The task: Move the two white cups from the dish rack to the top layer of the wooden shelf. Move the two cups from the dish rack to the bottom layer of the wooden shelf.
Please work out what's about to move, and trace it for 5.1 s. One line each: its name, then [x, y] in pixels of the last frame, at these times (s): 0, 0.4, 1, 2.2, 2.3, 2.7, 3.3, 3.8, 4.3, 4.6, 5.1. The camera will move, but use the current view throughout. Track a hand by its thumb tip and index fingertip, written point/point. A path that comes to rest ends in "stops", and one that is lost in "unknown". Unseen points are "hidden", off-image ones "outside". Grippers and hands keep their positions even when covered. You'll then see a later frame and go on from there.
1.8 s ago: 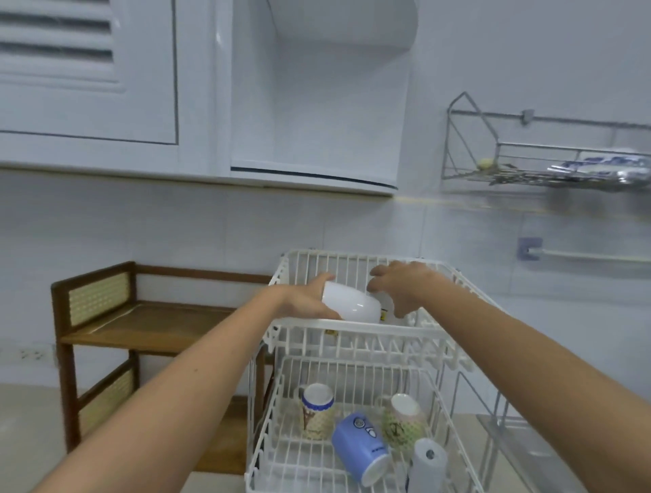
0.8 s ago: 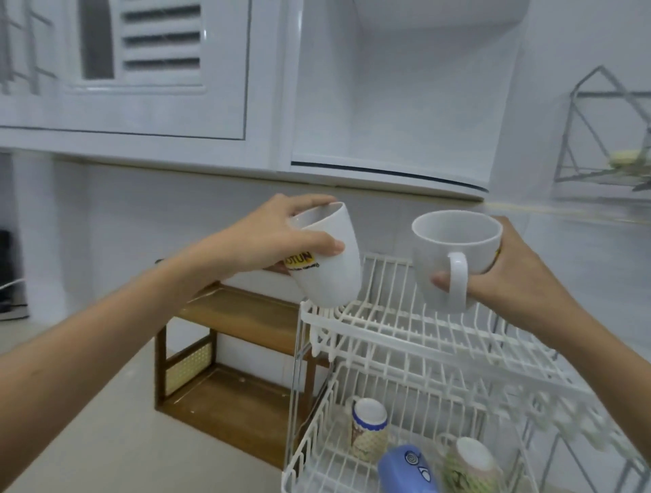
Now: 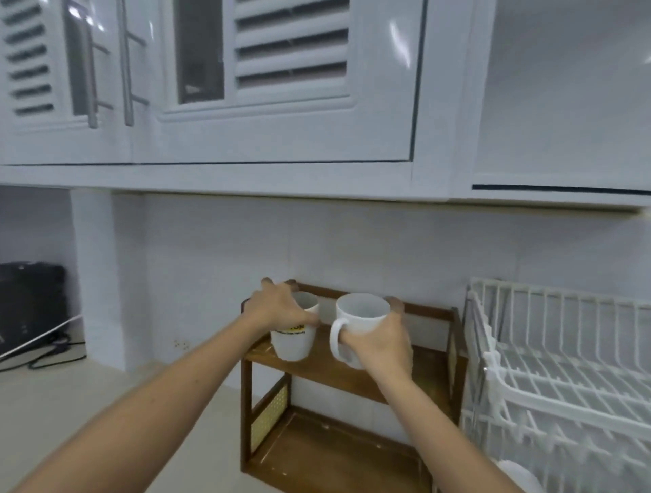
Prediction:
white Jotun mug: [360, 327] [351, 338] [349, 337] stops
blue cartoon face mug: outside outside outside outside outside outside outside outside outside outside [281, 464]
slim white mug with red and blue logo: outside outside outside outside outside outside outside outside outside outside [341, 463]
left hand: [323, 321]/[293, 295] [315, 329]/[304, 297] [312, 309]/[302, 293] [352, 279]/[355, 260] [379, 286]/[388, 267] [544, 472]/[570, 474] outside outside outside outside [295, 468]/[269, 431]
right hand: [335, 322]/[383, 302] [328, 330]/[377, 315] [336, 326]/[348, 299] [354, 261]/[376, 235] [383, 259]/[403, 236] outside outside outside outside outside [325, 470]/[348, 429]

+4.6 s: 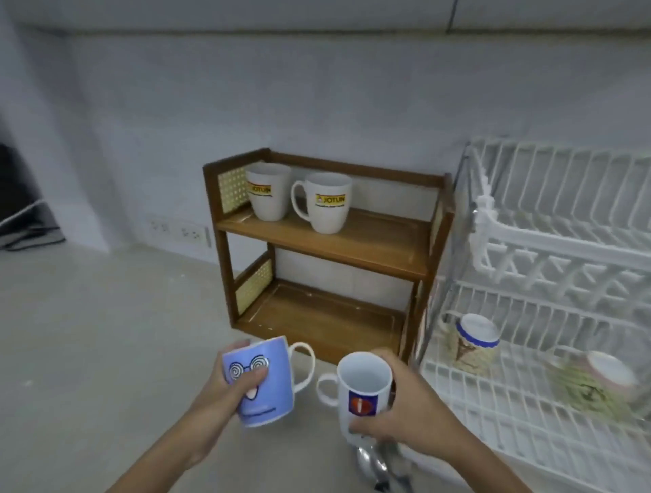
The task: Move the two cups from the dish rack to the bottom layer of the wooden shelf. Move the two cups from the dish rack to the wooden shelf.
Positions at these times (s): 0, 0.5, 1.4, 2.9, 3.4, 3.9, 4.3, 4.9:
blue cartoon face mug: [260, 381] [259, 322] [269, 296] stops
slim white mug with red and blue logo: [363, 397] [317, 320] [310, 308] stops
cream Eiffel Tower mug with blue base: [474, 344] [474, 344] [474, 344] [480, 353] [478, 358] [463, 451] [286, 344] [298, 313]
green patterned anchor mug: [598, 384] hidden hidden [575, 374] [605, 385] [619, 437] [395, 379] [374, 220]
left hand: [273, 371]/[262, 352] [274, 324]/[249, 297] [277, 308]/[252, 281] [470, 340]/[498, 325] [457, 365]/[471, 323] outside/[443, 415] [296, 350]/[292, 325] [314, 321]/[291, 289]
right hand: [347, 430]/[351, 361] [302, 325]/[325, 293] [296, 308]/[322, 292] [612, 390]/[568, 356] [618, 414]/[619, 363] [594, 469]/[604, 388] [366, 417]/[397, 314] [348, 215]/[403, 196]

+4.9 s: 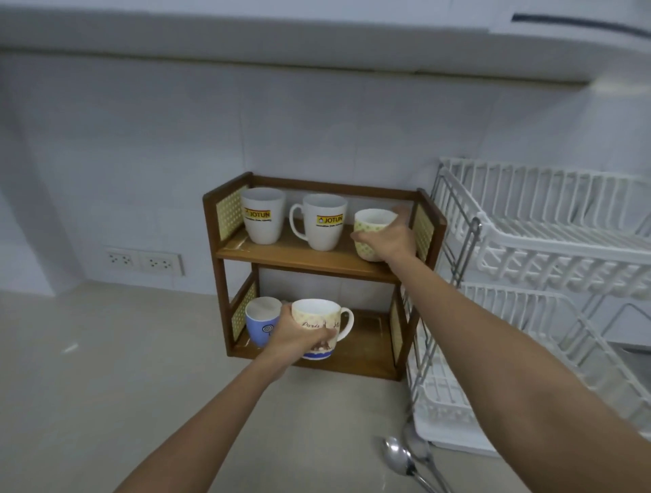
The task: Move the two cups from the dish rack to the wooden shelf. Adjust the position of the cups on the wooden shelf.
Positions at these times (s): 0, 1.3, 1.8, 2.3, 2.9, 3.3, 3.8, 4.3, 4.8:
cream Eiffel Tower mug with blue base: [316, 328] [362, 330] [358, 325] stops
green patterned anchor mug: [373, 234] [372, 232] [372, 232] [372, 232] [376, 230] [381, 229] [382, 232] stops
left hand: [335, 333]/[304, 307] [374, 345]/[352, 312] [338, 292]/[347, 282] [284, 209]/[275, 194] [331, 204]/[320, 180] [349, 207]/[336, 199] [345, 199]/[333, 200] [344, 200]/[333, 187] [273, 327]/[298, 306]
right hand: [351, 232]/[394, 211] [330, 453]/[360, 386] [340, 365]/[345, 367] [313, 221]/[318, 195] [348, 207]/[383, 204] [373, 227]/[363, 210] [371, 230]/[378, 205] [376, 233]/[373, 202] [319, 322]/[321, 325]

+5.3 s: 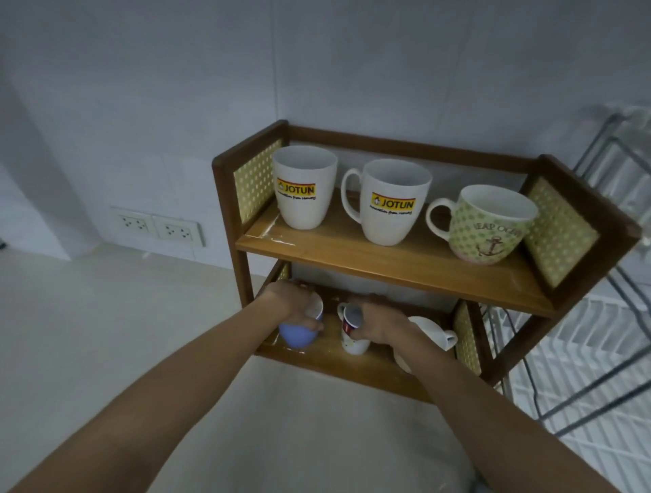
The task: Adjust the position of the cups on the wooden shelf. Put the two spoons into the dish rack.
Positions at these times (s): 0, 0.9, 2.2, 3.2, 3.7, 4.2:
cream Eiffel Tower mug with blue base: [423, 341] [423, 341] [424, 345] [435, 349] stops
metal spoon: outside outside outside outside outside [553, 406]
left hand: [321, 325]/[307, 291] [313, 327]/[320, 288] [374, 333]/[369, 319] outside outside [595, 441]/[607, 449]
right hand: [349, 335]/[349, 302] [367, 341]/[344, 303] [416, 353]/[407, 319] outside outside [613, 450]/[627, 455]

